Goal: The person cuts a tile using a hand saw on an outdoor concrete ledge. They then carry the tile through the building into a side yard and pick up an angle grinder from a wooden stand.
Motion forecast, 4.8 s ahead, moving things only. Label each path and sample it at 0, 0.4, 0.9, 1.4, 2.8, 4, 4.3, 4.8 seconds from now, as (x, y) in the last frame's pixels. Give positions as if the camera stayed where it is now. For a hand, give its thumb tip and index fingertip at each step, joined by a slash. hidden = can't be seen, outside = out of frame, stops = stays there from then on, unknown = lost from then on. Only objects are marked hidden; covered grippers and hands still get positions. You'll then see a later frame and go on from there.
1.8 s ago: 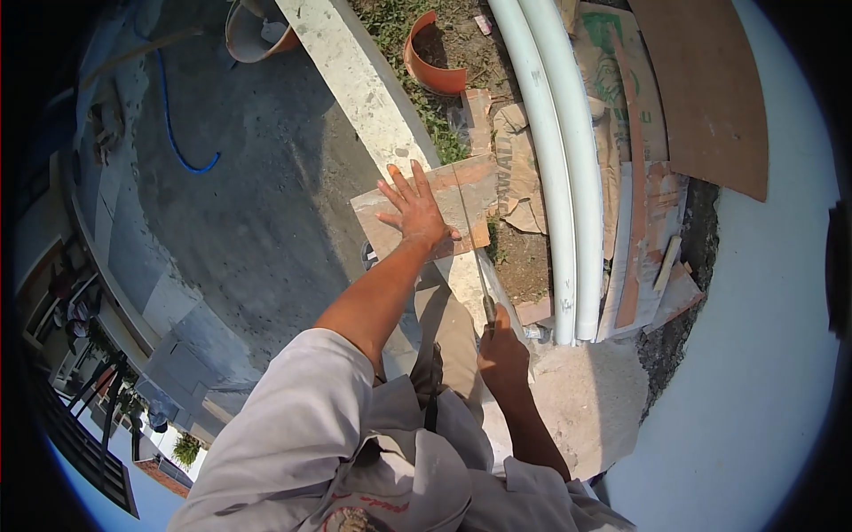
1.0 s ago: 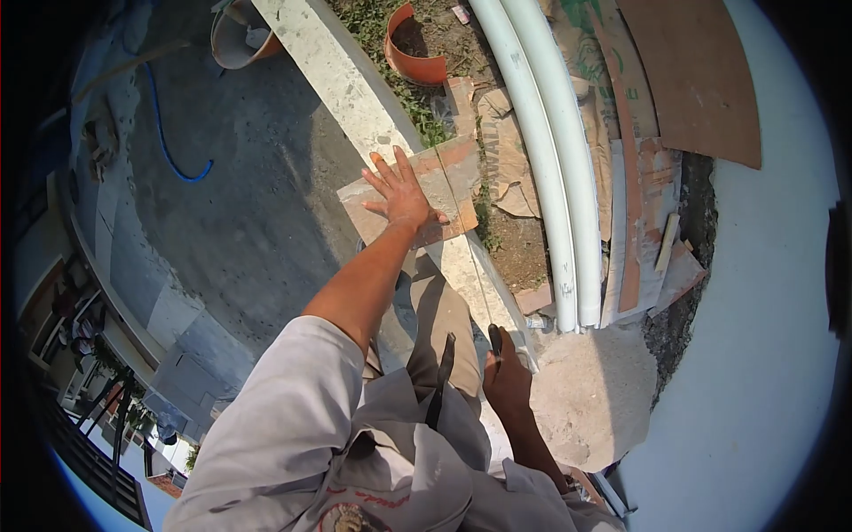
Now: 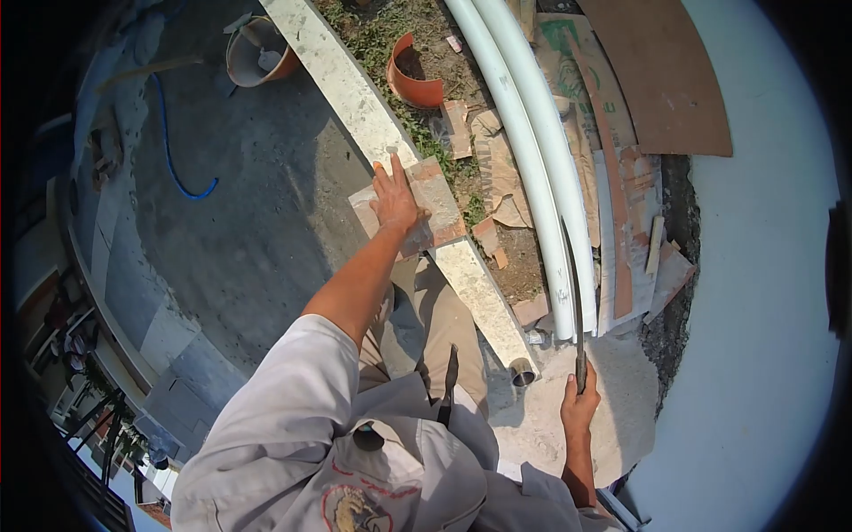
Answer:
square beige tile with orange edges: (410, 209) (401, 238) (321, 309) (229, 326) (221, 285) (183, 311) (206, 369) (151, 356)
curved hand saw with orange and black handle: (579, 332) (528, 346) (498, 404) (364, 472) (383, 466) (429, 410) (333, 345) (302, 287)
left hand: (430, 216)/(392, 155) (399, 219)/(390, 211) (283, 301)/(288, 280) (181, 325)/(190, 308) (194, 303)/(192, 289) (171, 331)/(168, 321) (195, 383)/(192, 373) (150, 367)/(149, 362)
right hand: (573, 377)/(583, 359) (524, 396)/(536, 377) (504, 453)/(518, 441) (421, 506)/(427, 499) (435, 501)/(444, 493) (465, 462)/(477, 451) (382, 407)/(398, 392) (320, 319)/(344, 311)

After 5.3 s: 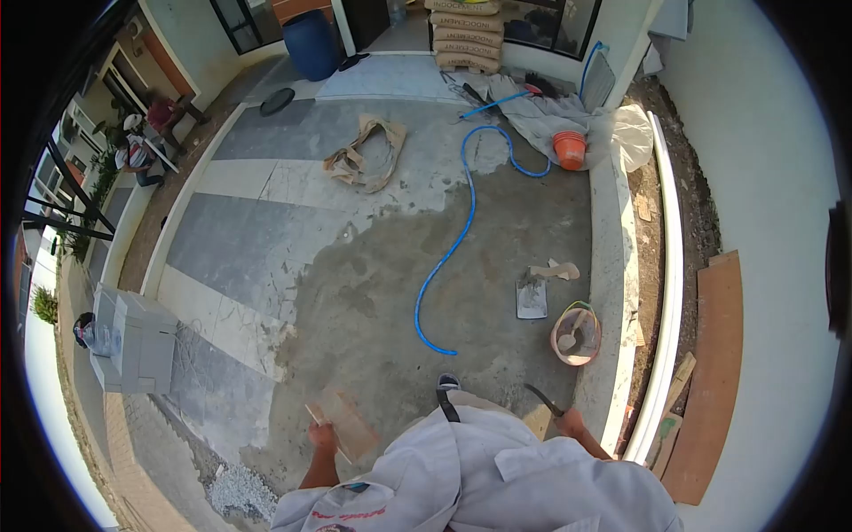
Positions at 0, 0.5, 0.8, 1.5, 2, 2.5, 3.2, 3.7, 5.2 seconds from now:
square beige tile with orange edges: (345, 423) (307, 306) (308, 154) (342, 115) (350, 35) (351, 14) outside outside outside
curved hand saw with orange and black handle: (549, 403) (491, 232) (481, 199) (458, 59) (430, 28) outside outside outside outside
left hand: (328, 422)/(326, 416) (299, 309)/(297, 313) (295, 150)/(295, 152) (337, 113)/(332, 117) (342, 34)/(342, 36) (345, 13)/(345, 14) outside outside outside
right hand: (558, 420)/(562, 422) (500, 252)/(509, 253) (483, 209)/(494, 216) (461, 62)/(468, 63) (431, 29)/(438, 30) outside outside outside outside

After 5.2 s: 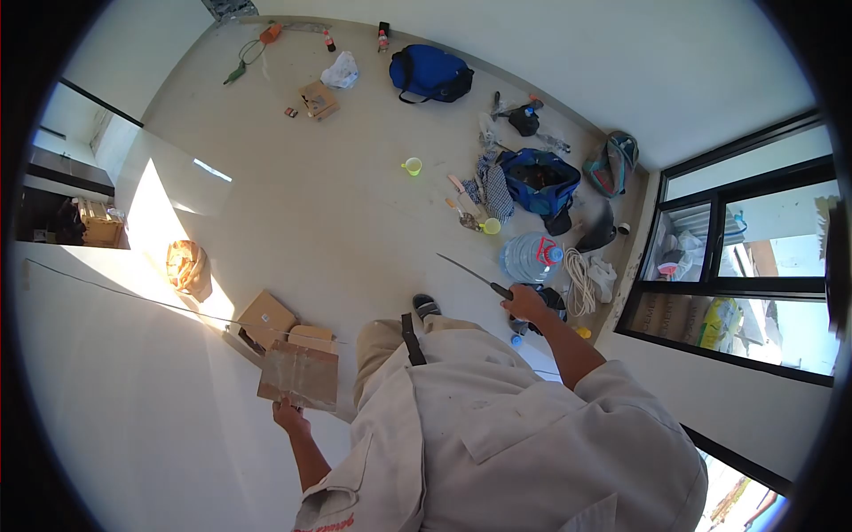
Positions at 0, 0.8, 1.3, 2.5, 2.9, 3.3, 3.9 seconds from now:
square beige tile with orange edges: (298, 375) (217, 214) (213, 184) (208, 177) (201, 176) (199, 200) (194, 189)
curved hand saw with orange and black handle: (487, 282) (417, 262) (388, 217) (353, 144) (345, 136) (337, 128) (337, 133)
left hand: (283, 393)/(283, 395) (196, 224)/(200, 226) (192, 183)/(195, 187) (186, 182)/(192, 184) (179, 187)/(185, 191) (177, 212)/(184, 217) (171, 202)/(178, 204)
right hand: (502, 306)/(511, 302) (413, 289)/(427, 292) (382, 235)/(393, 245) (354, 155)/(363, 160) (342, 139)/(349, 138) (343, 138)/(350, 135) (339, 144)/(347, 144)

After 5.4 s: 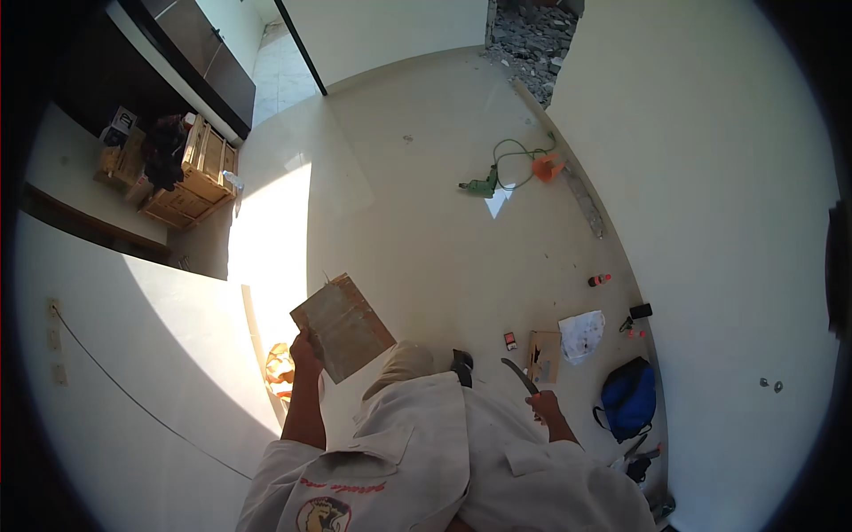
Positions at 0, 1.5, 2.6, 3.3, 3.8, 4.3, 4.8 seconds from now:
square beige tile with orange edges: (342, 327) (403, 91) (440, 43) (464, 47) (463, 49) (469, 52) (470, 57)
curved hand saw with orange and black handle: (523, 378) (525, 159) (480, 184) (486, 153) (486, 156) (490, 168) (485, 178)
left hand: (304, 327)/(311, 323) (380, 78)/(387, 82) (422, 32)/(428, 36) (447, 39)/(449, 42) (447, 43)/(448, 46) (452, 46)/(452, 49) (451, 49)/(453, 50)
right hand: (527, 400)/(533, 405) (519, 172)/(523, 179) (465, 192)/(469, 201) (472, 159)/(474, 163) (473, 161)/(474, 165) (476, 172)/(475, 179) (469, 180)/(467, 187)

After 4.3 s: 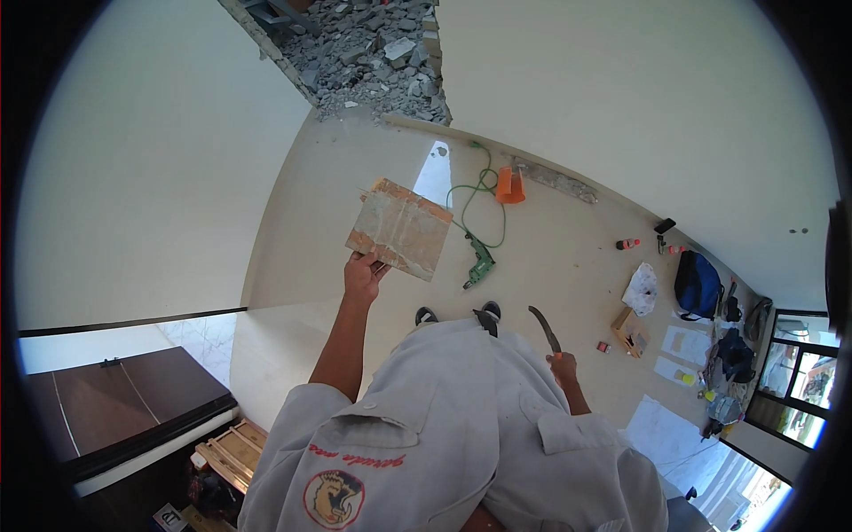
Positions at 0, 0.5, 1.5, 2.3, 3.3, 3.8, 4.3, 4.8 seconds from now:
square beige tile with orange edges: (399, 229) (405, 230) (522, 280) (619, 352) (695, 369) (699, 383) (706, 378) (739, 378)
curved hand saw with orange and black handle: (550, 335) (550, 346) (536, 433) (542, 478) (590, 489) (618, 499) (676, 476) (718, 445)
left hand: (375, 249)/(373, 243) (379, 253)/(374, 243) (500, 263)/(501, 255) (625, 325)/(620, 322) (709, 347)/(703, 346) (715, 364)/(709, 362) (719, 362)/(714, 360) (750, 365)/(745, 362)
right hand: (547, 357)/(552, 362) (545, 365)/(549, 372) (528, 451)/(525, 455) (534, 491)/(530, 495) (577, 501)/(571, 503) (610, 510)/(605, 509) (668, 492)/(666, 488) (715, 457)/(712, 456)

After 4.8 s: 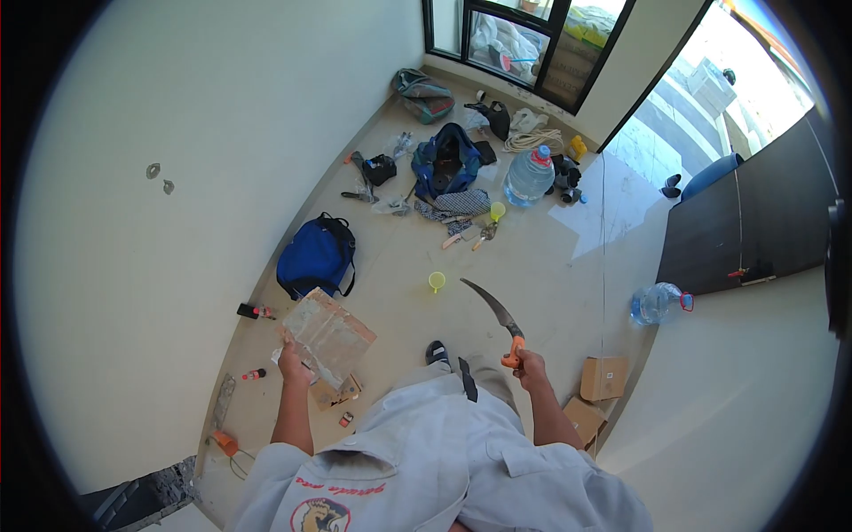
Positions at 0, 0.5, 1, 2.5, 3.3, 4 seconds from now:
square beige tile with orange edges: (328, 338) (341, 383) (367, 360) (648, 140) (682, 97) (645, 40)
curved hand saw with orange and black handle: (506, 321) (478, 178) (461, 159) hidden hidden hidden
left hand: (289, 338)/(295, 333) (317, 398)/(318, 400) (345, 375)/(343, 381) (635, 123)/(631, 125) (677, 91)/(675, 92) (642, 39)/(641, 40)
right hand: (518, 346)/(513, 350) (484, 195)/(481, 198) (483, 217)/(485, 212) (691, 256)/(691, 258) (703, 191)/(701, 197) (687, 109)/(686, 112)

